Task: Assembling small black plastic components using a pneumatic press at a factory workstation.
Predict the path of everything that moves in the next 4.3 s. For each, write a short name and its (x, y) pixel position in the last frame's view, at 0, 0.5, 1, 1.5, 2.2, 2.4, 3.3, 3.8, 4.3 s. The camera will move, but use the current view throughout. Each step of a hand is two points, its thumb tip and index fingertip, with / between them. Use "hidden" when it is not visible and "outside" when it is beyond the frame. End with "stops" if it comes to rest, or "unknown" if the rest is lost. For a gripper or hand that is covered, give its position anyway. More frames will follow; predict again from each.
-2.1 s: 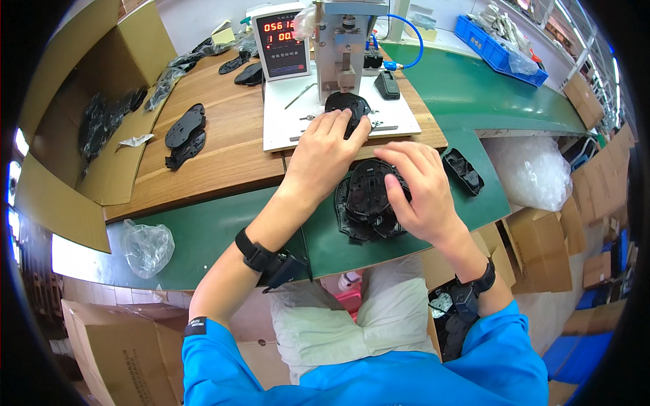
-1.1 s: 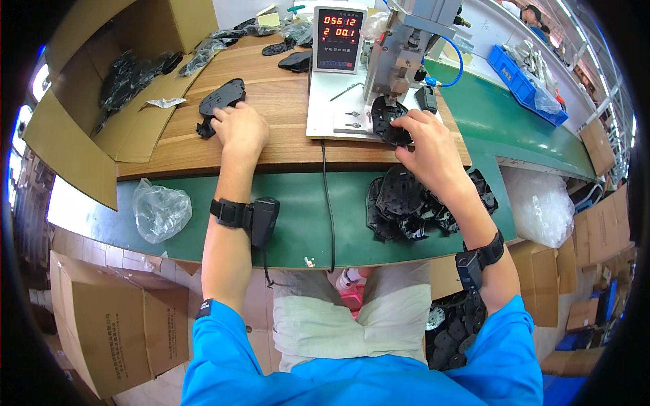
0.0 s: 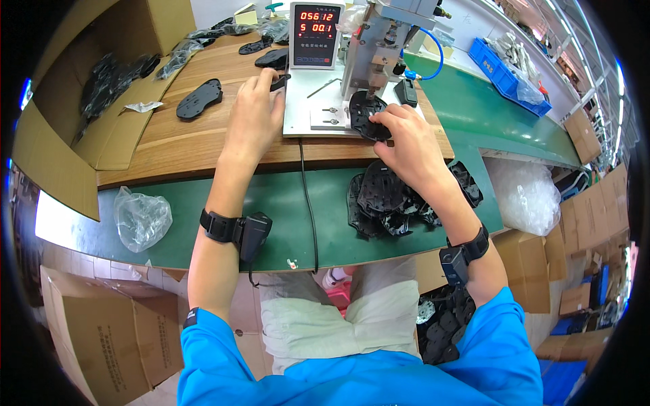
black plastic mouse base plate: (369, 116) (388, 118) (391, 183) (382, 180) stops
black plastic mouse base plate: (278, 82) (354, 100) (377, 110) (376, 111) (367, 116) (367, 116) (367, 115) (421, 138) (422, 176)
black plastic mouse base plate: (199, 99) (199, 99) (199, 99) (199, 99) (199, 99) (199, 104) (293, 74) (341, 101) (372, 110)
left hand: (280, 89)/(277, 81) (328, 125)/(346, 107) (366, 136)/(381, 119) (361, 138)/(377, 109) (223, 88)/(206, 55) (223, 100)/(205, 77) (288, 90)/(288, 66) (321, 114)/(331, 96) (359, 133)/(384, 118)
right hand: (382, 143)/(377, 123) (397, 142)/(397, 121) (405, 200)/(403, 169) (388, 152)/(388, 124) (377, 144)/(374, 125) (380, 144)/(377, 124) (381, 144)/(374, 121) (428, 152)/(428, 128) (427, 203)/(434, 172)

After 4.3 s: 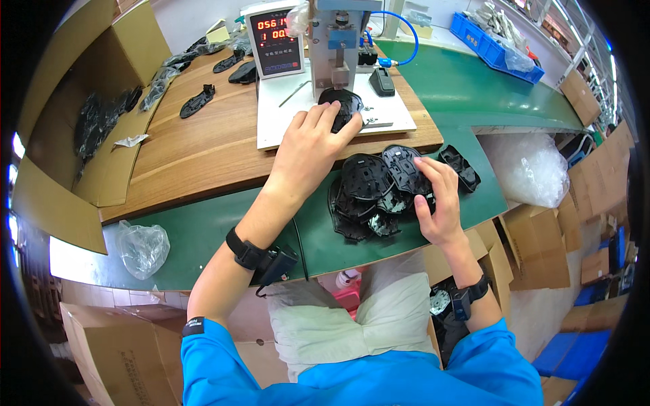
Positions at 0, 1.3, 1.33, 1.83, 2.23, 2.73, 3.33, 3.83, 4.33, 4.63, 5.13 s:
black plastic mouse base plate: (340, 109) (336, 114) (337, 114) (338, 113) (336, 114) (336, 114) (444, 157) (423, 169) stops
black plastic mouse base plate: (197, 100) (197, 100) (197, 100) (197, 99) (200, 102) (222, 127) (272, 100) (341, 110) (343, 112) (340, 114) (338, 115)
left hand: (333, 134)/(356, 113) (336, 142)/(345, 100) (336, 142)/(346, 99) (205, 106)/(190, 89) (216, 114)/(204, 97) (235, 131)/(220, 122) (259, 121)/(269, 97) (329, 132)/(352, 115) (335, 135)/(352, 109) (335, 138)/(341, 111) (331, 141)/(339, 112)
right hand: (416, 196)/(419, 162) (358, 142)/(352, 122) (359, 141)/(352, 121) (358, 137)/(352, 124) (355, 138)/(352, 126) (358, 139)/(355, 123) (450, 179)/(452, 155) (425, 193)/(433, 164) (429, 192)/(439, 161) (432, 190)/(436, 163) (428, 192)/(433, 163)

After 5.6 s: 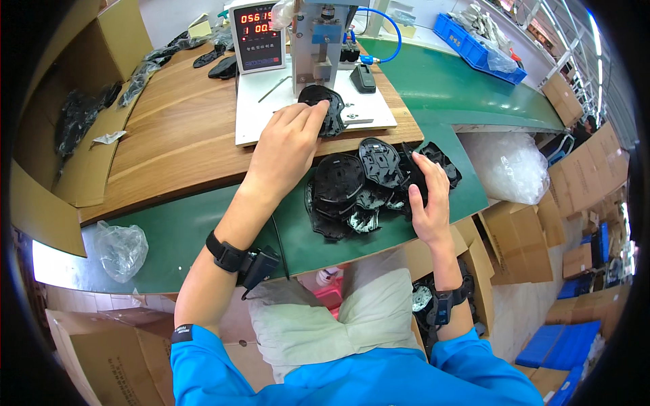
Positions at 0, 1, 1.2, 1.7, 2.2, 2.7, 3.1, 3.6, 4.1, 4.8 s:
black plastic mouse base plate: (322, 110) (319, 113) (321, 108) (322, 111) (319, 106) (352, 163) (336, 160) (391, 62) (371, 71) (368, 64)
left hand: (311, 138)/(325, 102) (289, 142)/(311, 101) (290, 140)/(313, 99) (298, 142)/(314, 106) (296, 135)/(317, 106) (318, 161)/(333, 145) (312, 155)/(325, 130) (300, 129)/(310, 93) (310, 133)/(320, 111) (315, 139)/(326, 117)
right hand: (411, 186)/(417, 156) (403, 186)/(412, 162) (404, 184)/(412, 162) (405, 185)/(412, 163) (417, 183)/(419, 162) (378, 165)/(370, 124) (354, 190)/(353, 149) (396, 68)/(404, 65) (379, 69)/(384, 64) (355, 77)/(386, 44)

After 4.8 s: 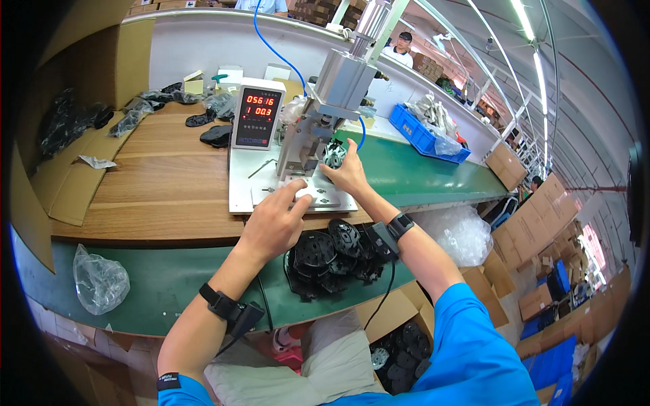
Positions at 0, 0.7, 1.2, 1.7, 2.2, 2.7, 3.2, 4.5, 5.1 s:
black plastic mouse base plate: hidden hidden hidden hidden hidden hidden (343, 257) (340, 213) (331, 178)
black plastic mouse base plate: (334, 155) (334, 159) (332, 155) (361, 167) (369, 234) (370, 228) (370, 228) hidden hidden
left hand: (293, 216)/(305, 200) (292, 217)/(304, 201) (290, 218)/(303, 203) (303, 219)/(307, 198) (321, 267)/(332, 251) (314, 252)/(319, 243) (311, 252)/(318, 239) (319, 238)/(317, 227) (293, 230)/(297, 228)
right hand: (322, 165)/(350, 138) (323, 164)/(351, 139) (319, 168)/(345, 143) (351, 180)/(367, 160) (368, 244)/(373, 229) (344, 277)/(344, 268) (354, 259)/(352, 249) (346, 216)/(347, 199) (338, 161)/(344, 154)

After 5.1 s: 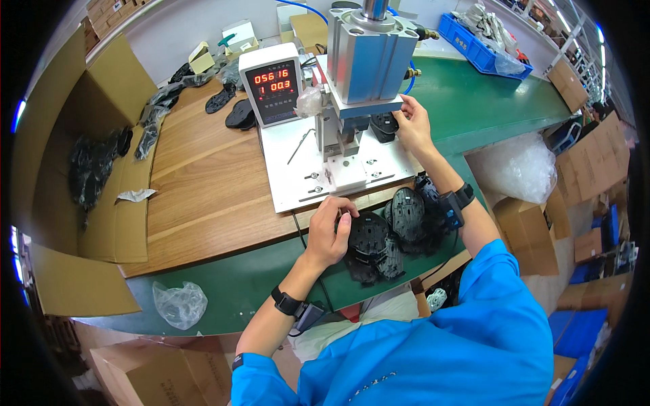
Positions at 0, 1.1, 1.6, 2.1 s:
right hand: (388, 105)/(394, 94) (384, 89)/(384, 83) (366, 124)/(388, 89) (362, 128)/(385, 91)

